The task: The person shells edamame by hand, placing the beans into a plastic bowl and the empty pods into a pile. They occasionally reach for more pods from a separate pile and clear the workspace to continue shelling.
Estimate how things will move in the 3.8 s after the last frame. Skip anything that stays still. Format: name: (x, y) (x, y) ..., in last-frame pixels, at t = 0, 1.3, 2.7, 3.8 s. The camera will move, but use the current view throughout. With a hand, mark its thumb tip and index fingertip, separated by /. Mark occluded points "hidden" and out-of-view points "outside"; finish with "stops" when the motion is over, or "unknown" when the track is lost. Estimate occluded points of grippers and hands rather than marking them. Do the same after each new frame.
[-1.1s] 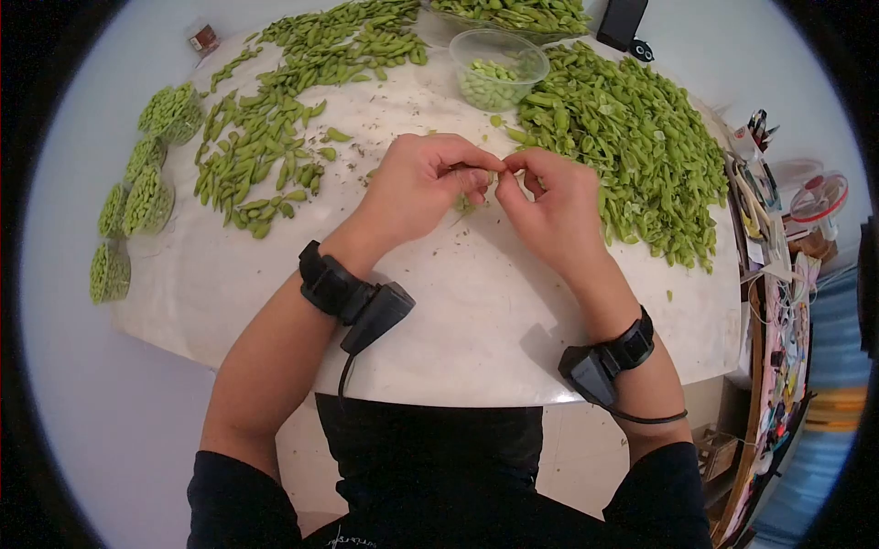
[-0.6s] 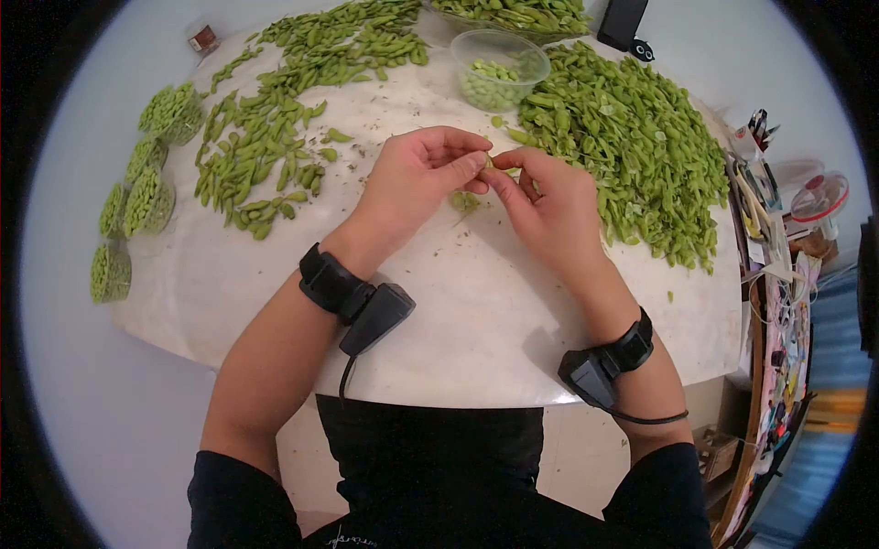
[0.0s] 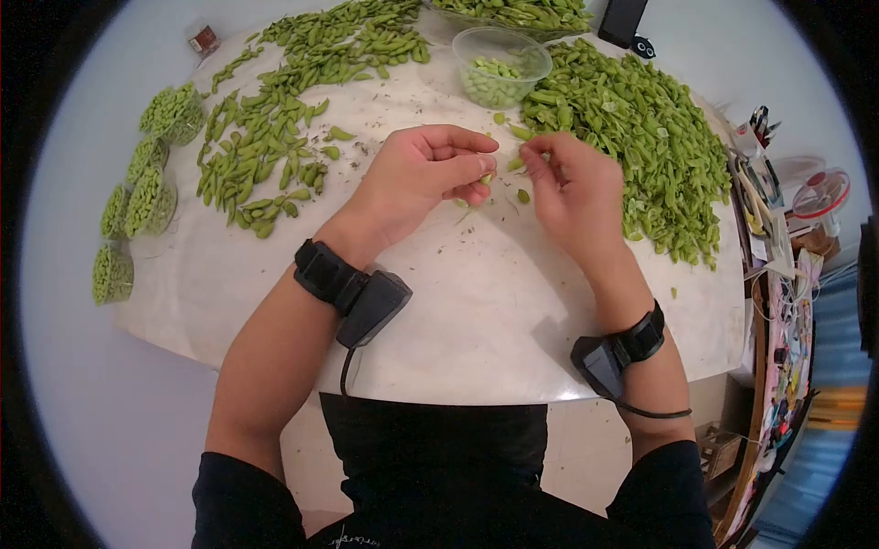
left hand: (480, 162)/(492, 150) (485, 168)/(492, 155) (504, 120)/(497, 87) (129, 372)/(129, 384)
right hand: (531, 157)/(531, 149) (498, 176)/(503, 171) (595, 142)/(582, 139) (537, 98)/(551, 104)

